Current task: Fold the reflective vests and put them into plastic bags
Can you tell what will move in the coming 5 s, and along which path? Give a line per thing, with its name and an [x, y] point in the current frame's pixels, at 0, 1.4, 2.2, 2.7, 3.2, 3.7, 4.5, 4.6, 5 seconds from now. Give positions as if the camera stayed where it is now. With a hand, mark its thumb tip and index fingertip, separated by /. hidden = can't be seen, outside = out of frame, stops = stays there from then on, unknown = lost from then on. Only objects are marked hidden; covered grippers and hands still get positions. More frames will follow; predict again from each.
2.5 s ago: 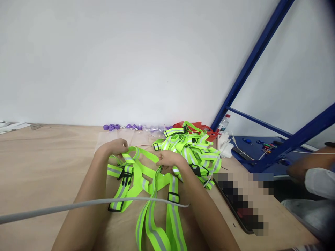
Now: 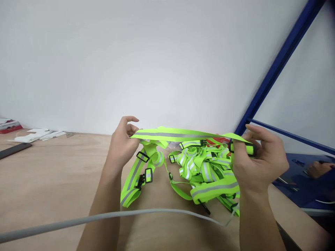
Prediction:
neon green reflective strap vest: [167, 150] [167, 158] [188, 171] [185, 172] [186, 170] [183, 169] [167, 180] [168, 182] [165, 182]
left hand: [139, 139]/[139, 122] [134, 135]/[129, 102] [152, 149]/[149, 150] [134, 159]/[142, 155] [154, 148]/[148, 148] [153, 140]/[146, 136] [152, 142]/[153, 132] [156, 143]/[155, 132] [161, 139]/[157, 132]
right hand: [237, 137]/[244, 123] [256, 132]/[257, 128] [304, 144]/[323, 144] [302, 145]/[324, 145] [298, 148]/[314, 143] [278, 142]/[281, 137] [175, 174]/[169, 158] [169, 183]/[163, 165] [161, 185]/[153, 162]

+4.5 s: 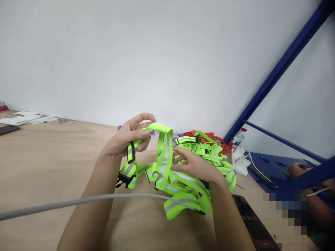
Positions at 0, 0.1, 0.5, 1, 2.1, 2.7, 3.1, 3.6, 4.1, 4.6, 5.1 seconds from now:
neon green reflective strap vest: [163, 171] [163, 173] [160, 173] [167, 173] [174, 160] [178, 160] [179, 162] [176, 171] [173, 174] [170, 174] [171, 174]
left hand: [152, 133]/[153, 123] [155, 134]/[155, 124] [160, 130]/[156, 124] [156, 133]/[157, 128] [158, 149]/[157, 142] [156, 151]/[148, 144] [162, 162]/[161, 151] [175, 141]/[173, 134] [176, 143]/[177, 146] [173, 143]/[178, 131] [174, 142]/[174, 131]
right hand: [170, 166]/[165, 151] [163, 174]/[158, 157] [155, 176]/[149, 154] [166, 157]/[165, 151] [198, 136]/[203, 127] [205, 134]/[210, 126] [206, 131]/[214, 126] [196, 136]/[195, 128] [182, 143]/[186, 132] [173, 148]/[178, 134] [168, 159]/[168, 157]

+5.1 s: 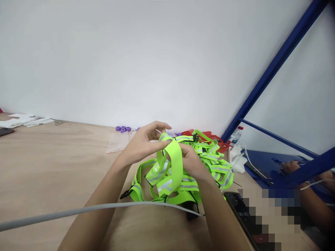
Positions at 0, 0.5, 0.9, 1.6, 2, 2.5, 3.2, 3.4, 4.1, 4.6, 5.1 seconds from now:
neon green reflective strap vest: [167, 173] [168, 174] [172, 180] [171, 171] [175, 169] [171, 171] [132, 151] [125, 142] [181, 221] outside [166, 244]
left hand: [170, 141]/[171, 130] [177, 151]/[177, 139] [188, 157]/[189, 128] [158, 137]/[161, 132] [159, 135]/[160, 137] [179, 143]/[174, 155] [133, 109]/[132, 112] [127, 42]/[123, 51] unknown
right hand: [165, 158]/[165, 156] [177, 146]/[176, 149] [181, 148]/[185, 151] [195, 143]/[193, 153] [224, 136]/[203, 130] [176, 159]/[167, 143] [167, 161]/[164, 162] [187, 144]/[182, 145] [228, 197]/[197, 142] [207, 164]/[191, 166] [192, 148]/[175, 150]

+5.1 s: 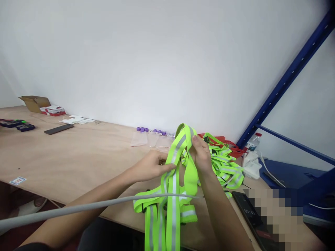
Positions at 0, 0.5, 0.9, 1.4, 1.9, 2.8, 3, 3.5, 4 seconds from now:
neon green reflective strap vest: [172, 187] [118, 168] [121, 157] [140, 157] [150, 151] [162, 170] [161, 173] [162, 176] [156, 178]
left hand: [179, 164]/[178, 168] [136, 111]/[127, 120] [148, 108]/[149, 111] [151, 106]/[160, 89] [138, 115]/[140, 94] [158, 183]/[153, 154] [160, 187]/[156, 177] [151, 154]/[148, 166] [168, 154]/[165, 167]
right hand: [191, 134]/[181, 138] [172, 140]/[168, 139] [169, 140]/[168, 133] [153, 198]/[153, 184] [171, 161]/[173, 164] [192, 138]/[191, 142] [191, 142]/[189, 147] [183, 162]/[189, 169] [178, 160]/[174, 169]

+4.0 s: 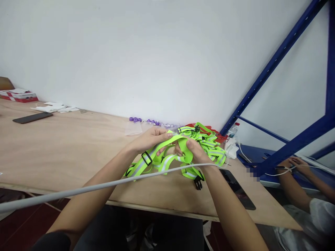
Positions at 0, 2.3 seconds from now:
right hand: [187, 139]/[179, 149] [183, 144]/[182, 141]

